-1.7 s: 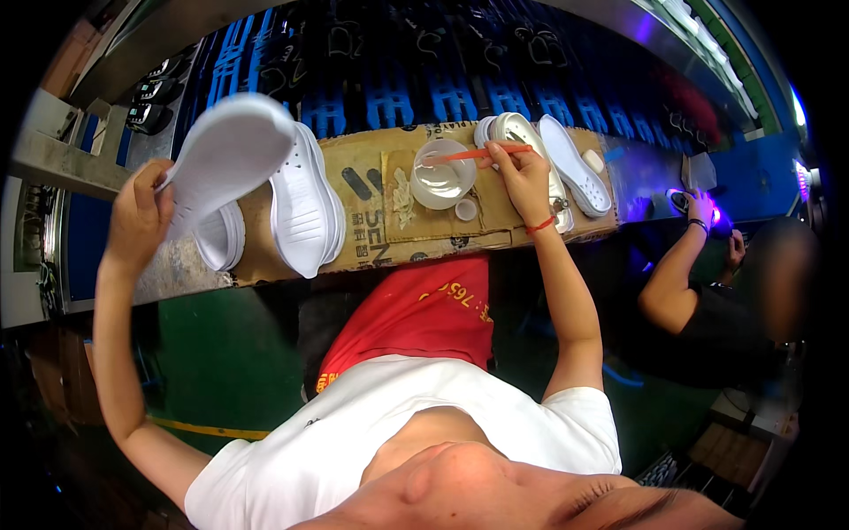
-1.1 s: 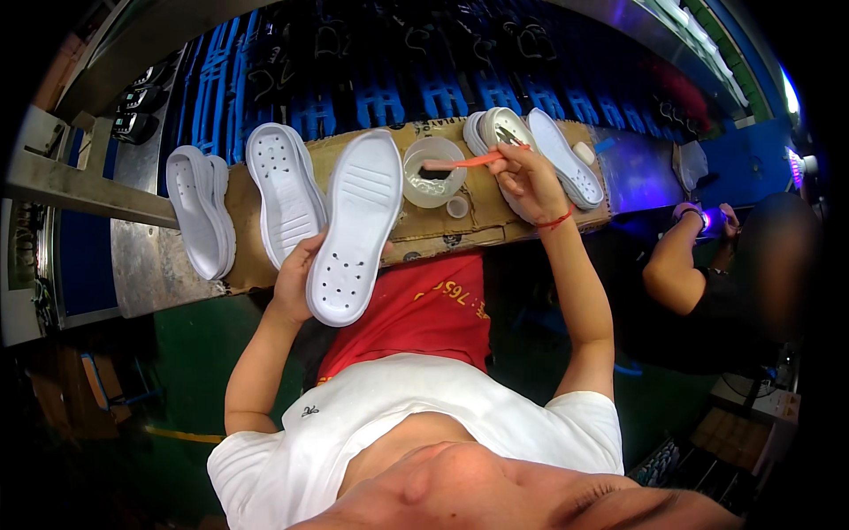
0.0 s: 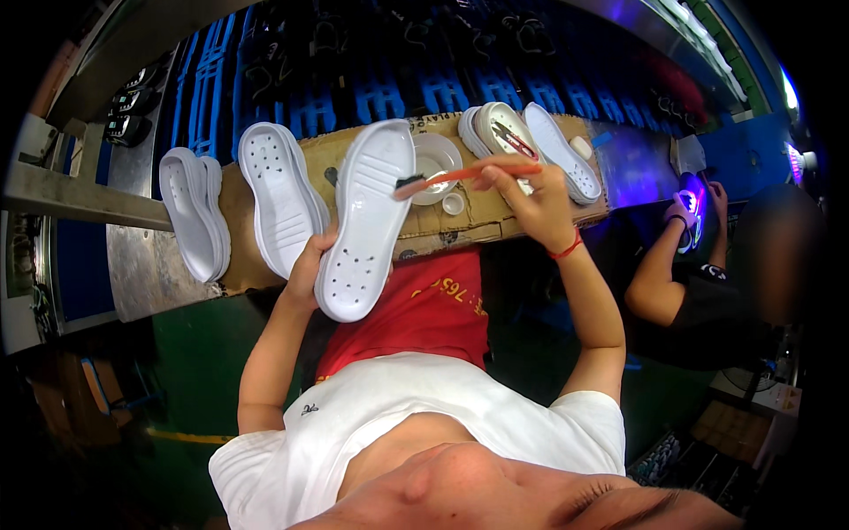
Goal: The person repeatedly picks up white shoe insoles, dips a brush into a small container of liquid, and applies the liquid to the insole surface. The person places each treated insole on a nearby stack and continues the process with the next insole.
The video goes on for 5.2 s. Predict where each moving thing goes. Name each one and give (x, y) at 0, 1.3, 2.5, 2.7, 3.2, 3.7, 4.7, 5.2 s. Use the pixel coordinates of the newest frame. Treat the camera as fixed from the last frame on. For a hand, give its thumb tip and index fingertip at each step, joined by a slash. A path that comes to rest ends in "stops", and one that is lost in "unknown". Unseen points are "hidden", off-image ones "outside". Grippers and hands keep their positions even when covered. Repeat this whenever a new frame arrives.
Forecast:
orange-handled brush: (464, 174) (357, 210) (475, 220) (634, 233) (510, 216) (462, 158) (440, 148) (461, 123)
white shoe sole: (366, 219) (332, 243) (388, 179) (586, 5) hidden hidden hidden hidden
white shoe sole with pointed toe: (281, 197) (281, 197) (281, 197) (281, 197) (281, 197) (283, 210) (352, 235) (358, 230)
left hand: (333, 232)/(369, 212) (378, 258)/(344, 187) (416, 228)/(420, 144) (567, 14)/(580, 15) (335, 120)/(381, 110) (253, 190)/(289, 174) (311, 247)/(362, 248) (315, 241)/(372, 242)
right hand: (490, 171)/(480, 165) (384, 207)/(367, 204) (528, 219)/(507, 209) (658, 266)/(647, 244) (545, 221)/(532, 211) (486, 153)/(475, 151) (473, 129)/(456, 133) (481, 120)/(469, 115)

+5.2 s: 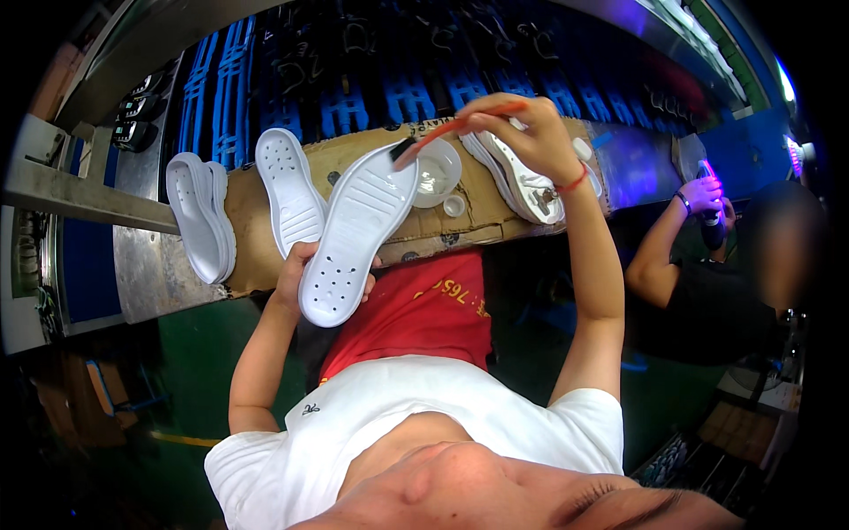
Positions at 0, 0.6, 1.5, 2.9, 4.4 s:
orange-handled brush: (455, 125) (445, 172) (387, 170) (467, 183) (440, 226)
white shoe sole with pointed toe: (357, 231) (361, 224) (384, 230) (336, 215) (353, 228)
left hand: (316, 242)/(372, 243) (326, 246)/(373, 230) (344, 235)/(393, 243) (367, 248)/(352, 185) (397, 246)/(373, 185)
right hand: (475, 121)/(463, 116) (483, 157)/(465, 161) (395, 163)/(387, 162) (490, 183)/(484, 175) (473, 210)/(458, 213)

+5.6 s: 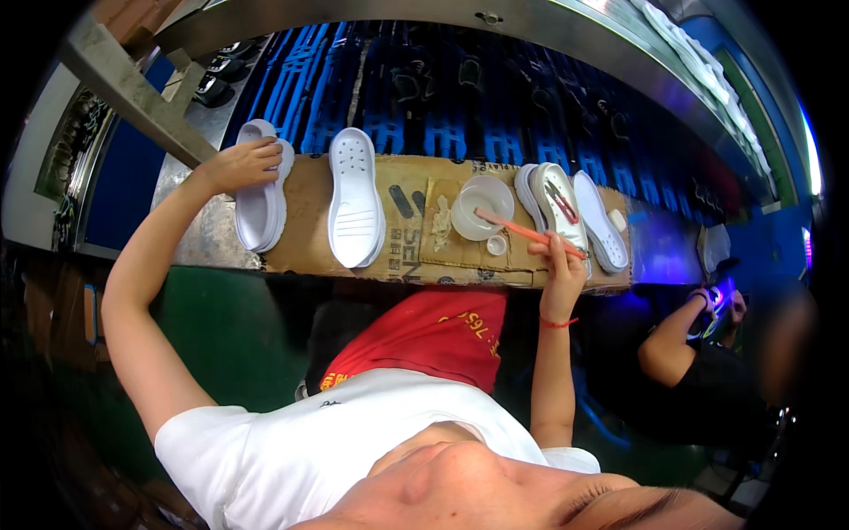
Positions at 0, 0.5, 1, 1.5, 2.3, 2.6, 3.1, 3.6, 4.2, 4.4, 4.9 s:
orange-handled brush: (531, 235) (518, 200) (517, 211) (453, 203) (501, 245) (496, 248) (422, 199) (498, 237) (635, 288) (615, 290) (531, 235)
white shoe sole: (257, 189) (324, 141) (398, 230) (419, 255) (396, 200) (394, 247) (391, 237) (395, 243) (548, 102) (656, 37) hidden
left hand: (261, 174)/(267, 171) (298, 165)/(296, 145) (360, 240)/(402, 246) (374, 250)/(418, 272) (395, 248)/(400, 206) (419, 275)/(408, 211) (419, 259)/(400, 199) (419, 267)/(399, 203) (535, 151)/(555, 107) (636, 14)/(645, 21) (334, 174)/(374, 179)
right hand: (556, 238)/(545, 233) (536, 197)/(530, 197) (545, 204)/(530, 204) (468, 200)/(462, 193) (520, 248)/(512, 239) (521, 241)/(511, 241) (449, 199)/(438, 189) (523, 236)/(512, 233) (648, 318)/(642, 298) (639, 319)/(628, 299) (555, 242)/(546, 237)

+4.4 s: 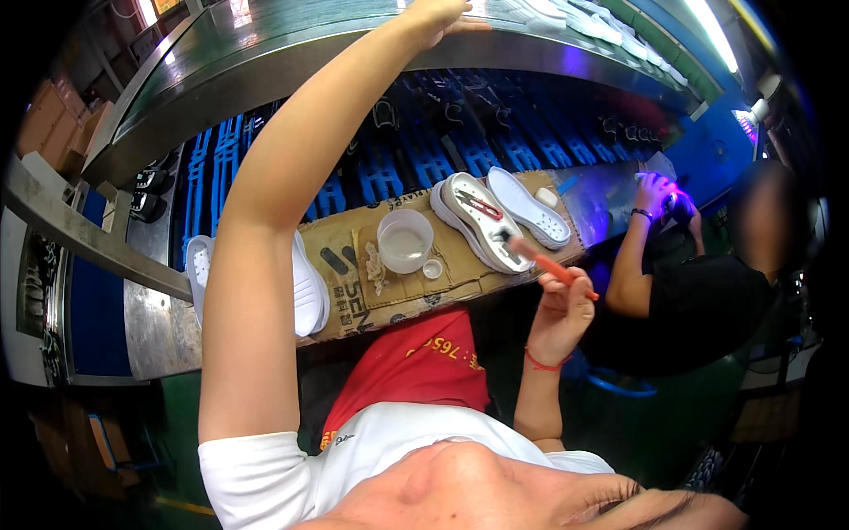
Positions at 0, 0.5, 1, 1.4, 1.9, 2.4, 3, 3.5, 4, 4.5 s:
orange-handled brush: (550, 266) (460, 247) (440, 221) (445, 230) (354, 260) (427, 235) (418, 275) (356, 239) (409, 269) (475, 260)
white shoe sole with pointed toe: (306, 285) (306, 285) (294, 233) (313, 282) (351, 304) (346, 273) (301, 289) (314, 286) (301, 292) (327, 205)
left hand: (477, 0)/(491, 2) (270, 253)/(305, 247) (283, 267)/(268, 226) (282, 299)/(326, 288) (319, 306)/(368, 312) (325, 295)/(360, 284) (353, 308)/(324, 258) (354, 313)/(325, 263) (351, 313)/(319, 262) (384, 264)/(386, 194)
right hand: (586, 282)/(567, 269) (484, 245)/(476, 244) (453, 212)/(448, 214) (470, 218)/(457, 223) (366, 255)/(359, 251) (448, 231)/(439, 230) (443, 265)/(433, 265) (380, 230)/(367, 226) (436, 261)/(425, 258) (511, 270)/(490, 256)

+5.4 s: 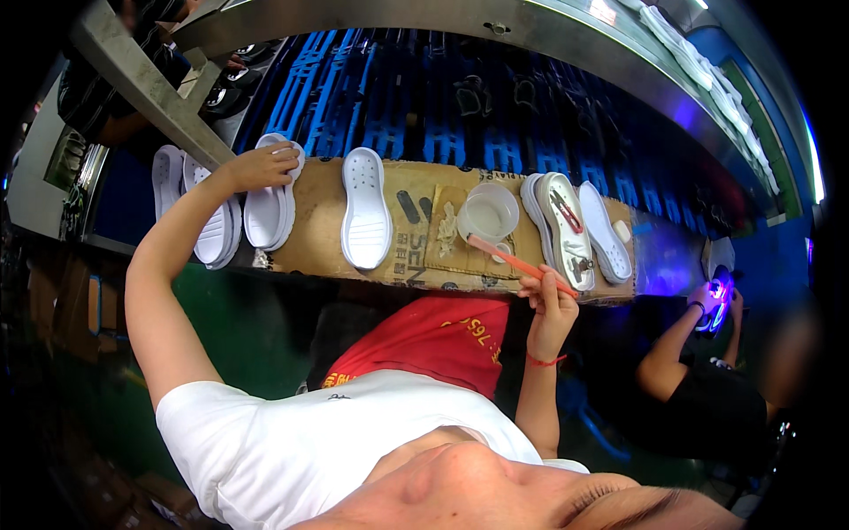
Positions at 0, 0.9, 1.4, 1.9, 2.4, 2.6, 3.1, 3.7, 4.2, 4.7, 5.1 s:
orange-handled brush: (523, 266) (522, 208) (505, 212) (467, 199) (509, 224) (503, 246) (517, 228) (412, 205) (507, 234) (433, 275) (626, 281)
white shoe sole: (269, 196) (392, 215) (404, 256) (424, 259) (433, 224) (417, 203) (391, 229) (385, 232) (400, 232) (396, 224) (665, 69)
left hand: (277, 181)/(283, 177) (364, 241)/(390, 224) (376, 256)/(414, 268) (396, 253)/(434, 276) (410, 237)/(434, 227) (408, 236)/(427, 209) (421, 253)/(413, 201) (417, 257)/(402, 200) (426, 254)/(417, 199) (415, 256)/(403, 190) (611, 37)/(627, 28)
right hand: (552, 275)/(538, 266) (537, 204)/(532, 204) (537, 202)/(523, 204) (481, 198)/(474, 196) (532, 227)/(524, 221) (526, 246)/(517, 240) (538, 226)/(530, 223) (439, 207)/(428, 198) (528, 239)/(521, 231) (462, 273)/(449, 268) (648, 317)/(635, 292)

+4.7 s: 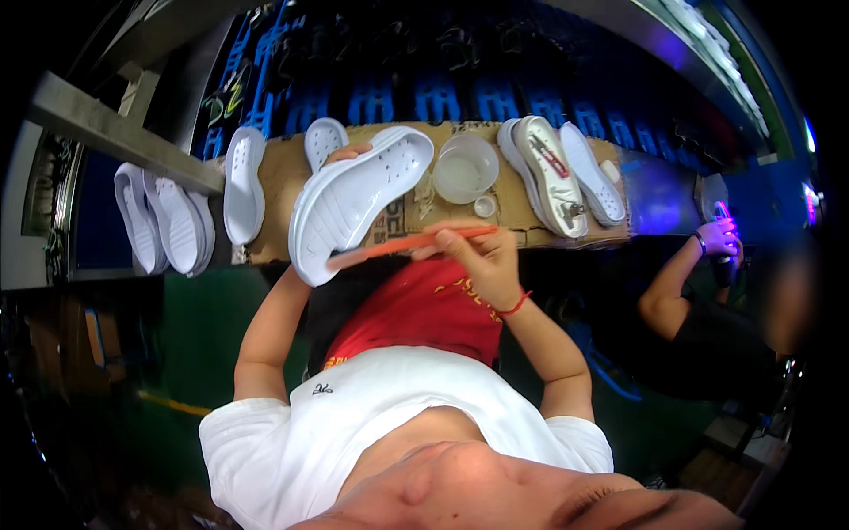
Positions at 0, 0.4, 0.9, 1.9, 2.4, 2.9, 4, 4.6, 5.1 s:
orange-handled brush: (411, 242) (623, 226) (519, 220) (501, 174) (414, 178) (505, 139) (479, 196) (394, 148) (481, 184)
white shoe sole: (356, 199) outside hidden hidden hidden hidden hidden hidden hidden
white shoe sole with pointed toe: (325, 146) (325, 146) (325, 146) (365, 210) (388, 231) (397, 213) (350, 203) stops
left hand: (389, 225)/(364, 157) outside (313, 153)/(365, 145) (328, 214)/(373, 215) (349, 226)/(394, 242) (359, 211)/(408, 222) (392, 228)/(371, 165) (384, 235)/(356, 174) (394, 229)/(365, 170)
right hand: (443, 236)/(428, 232) (651, 264)/(634, 236) (550, 228)/(536, 221) (532, 167)/(517, 168) (434, 171)/(423, 165) (525, 144)/(518, 134) (505, 195)/(492, 192) (420, 142)/(406, 139) (504, 187)/(497, 178)

